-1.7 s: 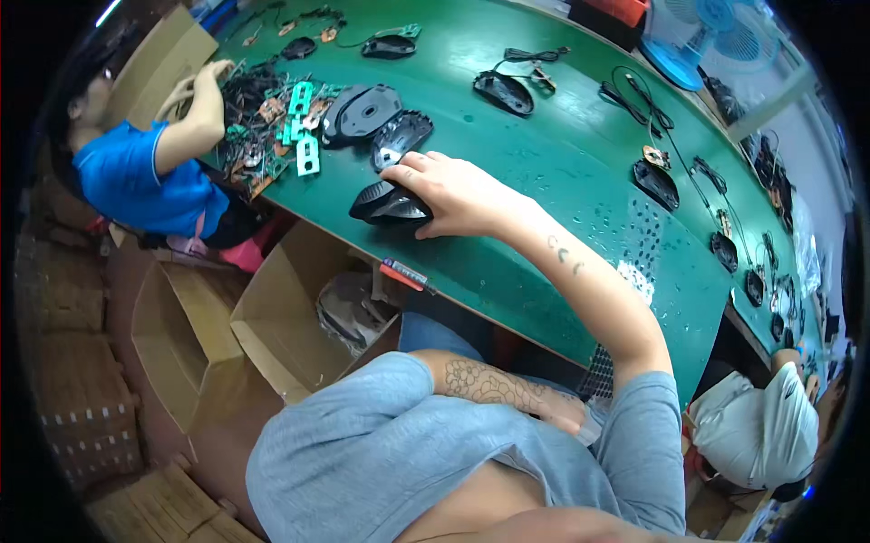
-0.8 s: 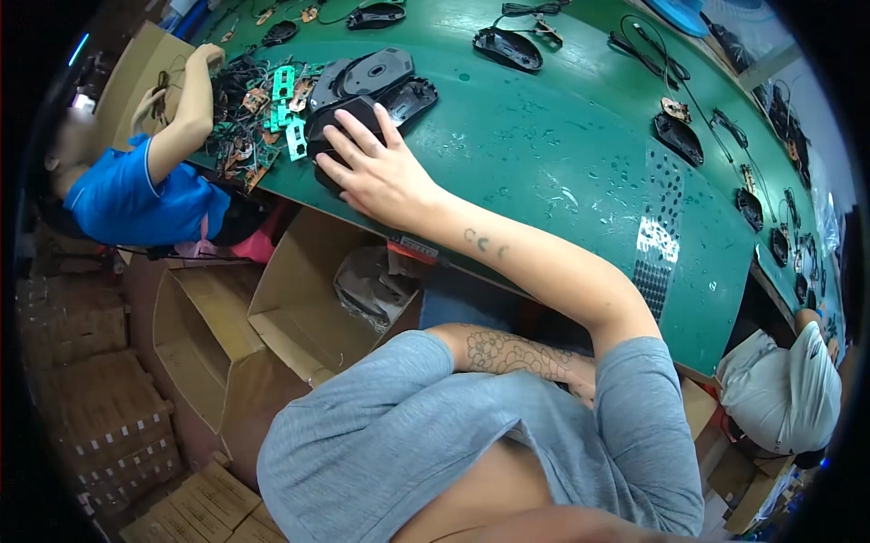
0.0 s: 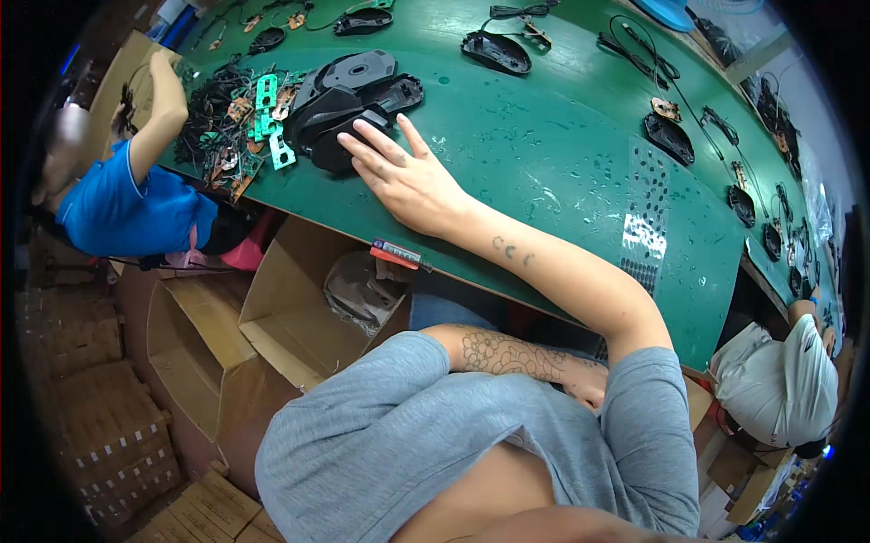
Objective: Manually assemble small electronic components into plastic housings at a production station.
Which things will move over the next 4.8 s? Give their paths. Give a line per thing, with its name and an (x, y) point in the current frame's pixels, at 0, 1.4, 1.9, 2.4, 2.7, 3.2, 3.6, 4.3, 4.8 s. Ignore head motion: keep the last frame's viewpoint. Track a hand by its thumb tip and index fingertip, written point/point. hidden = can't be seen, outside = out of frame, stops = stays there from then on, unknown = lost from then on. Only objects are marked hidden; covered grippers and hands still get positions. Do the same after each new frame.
second stack of black mouse shells: hidden (644, 391) (646, 394) (649, 396) (602, 386) (638, 391) (619, 380) stops
left hand: (597, 412)/(593, 405) (583, 403)/(581, 402) stops
right hand: (378, 179)/(356, 159) (627, 398)/(643, 403) (631, 392)/(649, 399) (632, 395)/(647, 402) (610, 377)/(628, 375) (624, 387)/(628, 389) (615, 368)/(613, 377) (626, 367)/(628, 374) (611, 369)/(616, 372)

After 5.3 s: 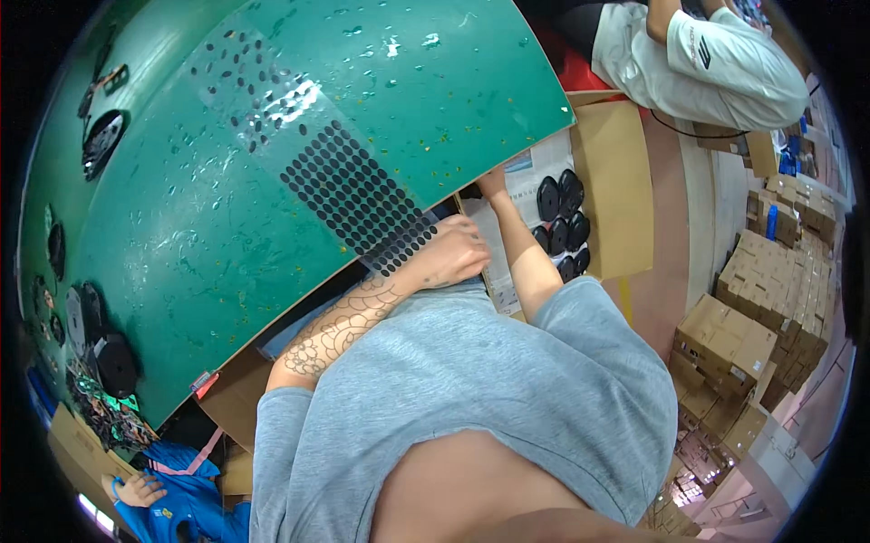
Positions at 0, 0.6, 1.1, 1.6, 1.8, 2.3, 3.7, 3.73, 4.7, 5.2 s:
second stack of black mouse shells: (472, 190) (656, 172) (85, 184) (88, 318) (93, 324) (85, 327) stops
left hand: (482, 262)/(477, 261) (504, 253)/(496, 246) (495, 243)/(488, 240) (501, 241)/(498, 231) (506, 237)/(503, 230) (502, 239)/(497, 232) (476, 259)/(480, 255) stops
right hand: (463, 170)/(472, 159) (646, 150)/(650, 146) (117, 197)/(70, 162) (93, 306)/(72, 280) (98, 330)/(67, 303) (142, 362)/(110, 372) (532, 204)/(547, 205) (533, 202)/(548, 205) (526, 188)/(546, 195) (532, 190)/(545, 195)

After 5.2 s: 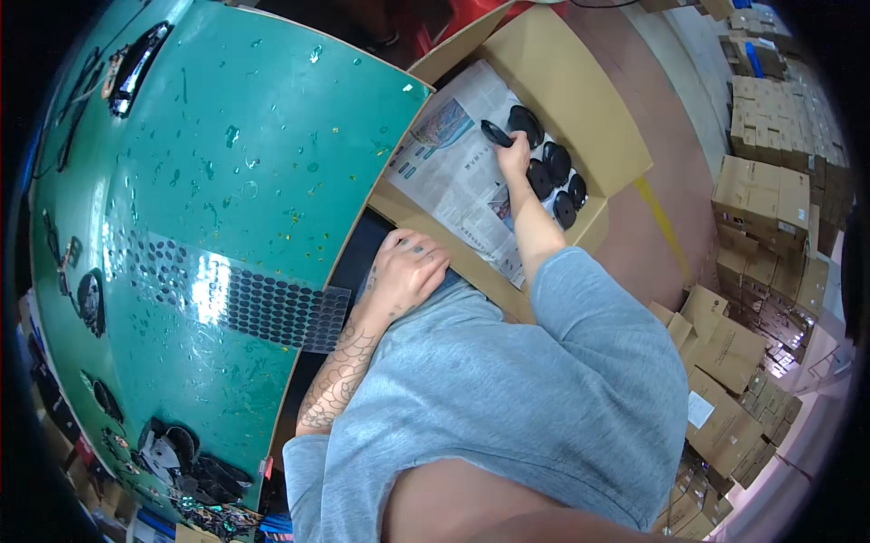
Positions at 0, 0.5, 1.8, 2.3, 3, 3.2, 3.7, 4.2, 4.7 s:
third stack of black mouse shells: (498, 133) (531, 126) (511, 123) (506, 135) (196, 348) (221, 456) (218, 499) (207, 481) (197, 474)
left hand: (443, 266)/(447, 258) (446, 265)/(449, 259) (445, 265)/(448, 257) (446, 264)/(449, 256) (459, 239)/(456, 237) (463, 234)/(460, 230) (463, 230)/(464, 222) (461, 224)/(459, 217) (473, 238)/(473, 233)
right hand: (495, 143)/(511, 141) (538, 129)/(539, 134) (500, 130)/(519, 119) (500, 140)/(515, 129) (253, 355)/(150, 321) (236, 441)/(193, 455) (221, 479)/(206, 507) (217, 462)/(204, 487) (247, 478)/(237, 500)

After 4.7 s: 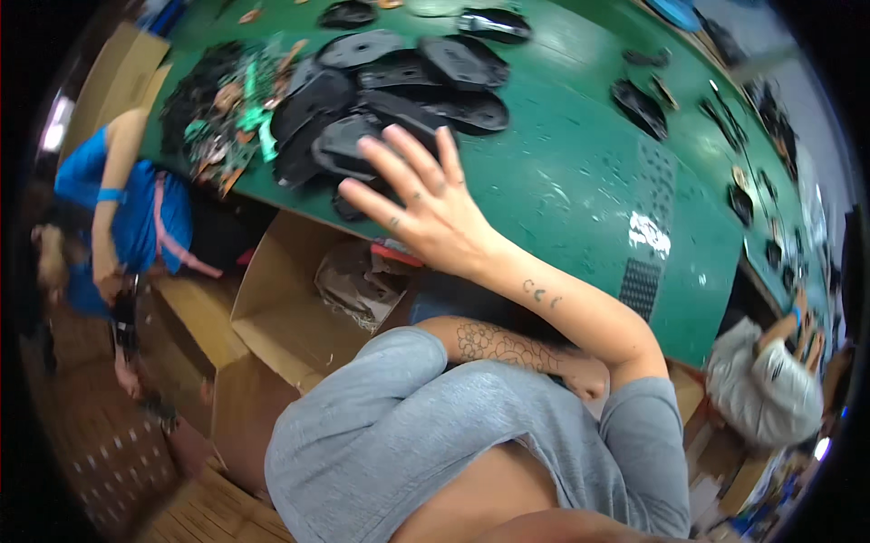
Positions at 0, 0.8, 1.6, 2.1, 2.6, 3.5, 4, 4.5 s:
fourth stack of black mouse shells: hidden (568, 422) (561, 409) (583, 417) (580, 412) (593, 431) (589, 422) (578, 425)
right hand: (380, 217)/(349, 191) (562, 428)/(562, 436) (552, 405)/(558, 418) (574, 413)/(579, 424) (580, 412)/(580, 430) (587, 429)/(593, 434) (590, 423)/(601, 434) (579, 426)/(596, 431)

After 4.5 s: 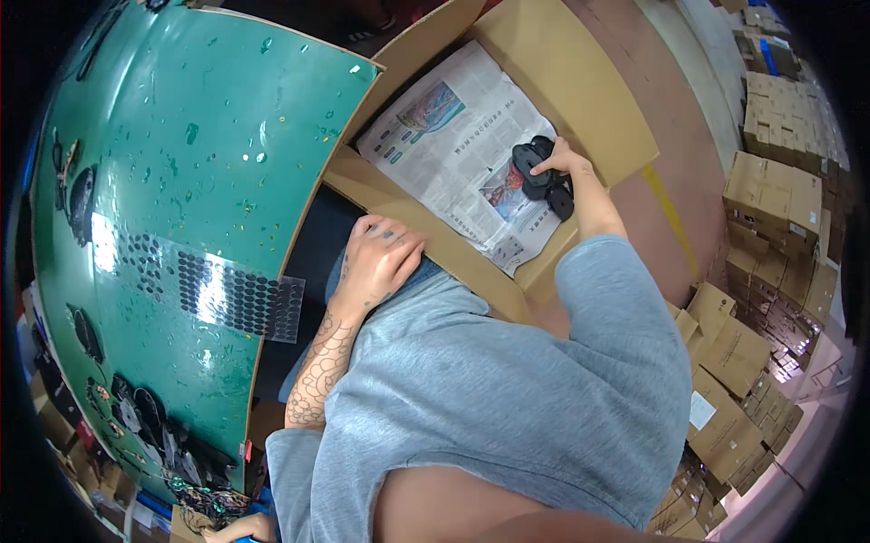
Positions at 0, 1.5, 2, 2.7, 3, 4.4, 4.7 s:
fourth stack of black mouse shells: (534, 168) (512, 183) (510, 182) (574, 171) (576, 177) (616, 178) (751, 39)
newspaper sheet: (465, 152) (465, 152) (465, 152) (468, 164) (473, 162) (485, 186) (352, 430)
left hand: (421, 250)/(423, 241) (412, 253)/(414, 247) (411, 253)/(414, 244) (418, 256)/(422, 247) (419, 258)/(422, 250) (461, 220)/(458, 212) (356, 334)/(370, 299)
right hand: (533, 173)/(554, 144) (512, 196)/(526, 160) (512, 203)/(531, 166) (566, 178)/(587, 167) (576, 181)/(580, 173) (633, 205)/(622, 175) (764, 66)/(734, 8)

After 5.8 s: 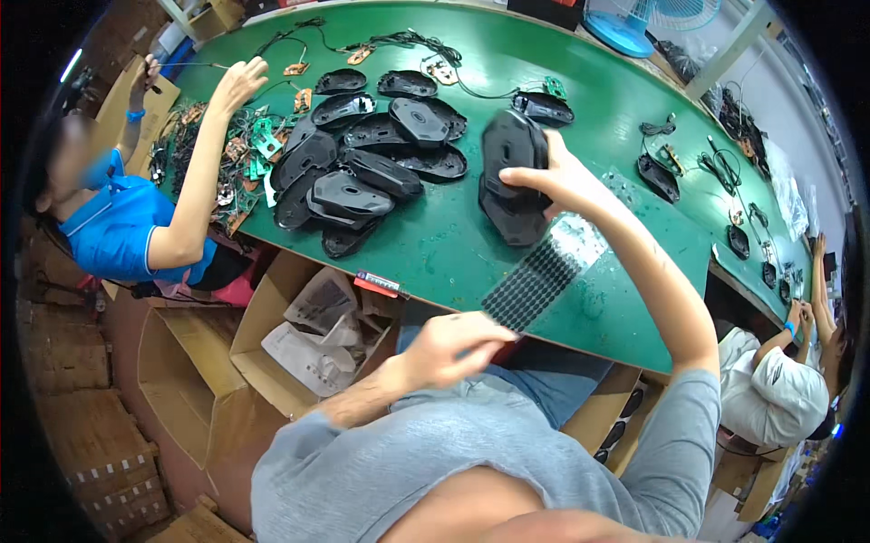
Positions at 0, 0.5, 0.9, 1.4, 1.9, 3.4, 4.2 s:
fourth stack of black mouse shells: (515, 176) (466, 203) stops
clear sheet of black adhesive pads: (560, 255) (586, 245) (592, 247) (599, 242) (575, 251) hidden (626, 220)
left hand: (490, 347)/(513, 333) (565, 353)/(585, 320) (575, 355)/(595, 319) (560, 345)/(586, 313) (679, 418)/(684, 397) (538, 336)/(532, 283) (290, 228)/(294, 181)
right hand: (512, 174)/(535, 148) (445, 187)/(472, 126) (482, 204)/(504, 156) (538, 195)/(543, 162) (589, 222)/(591, 195) unknown

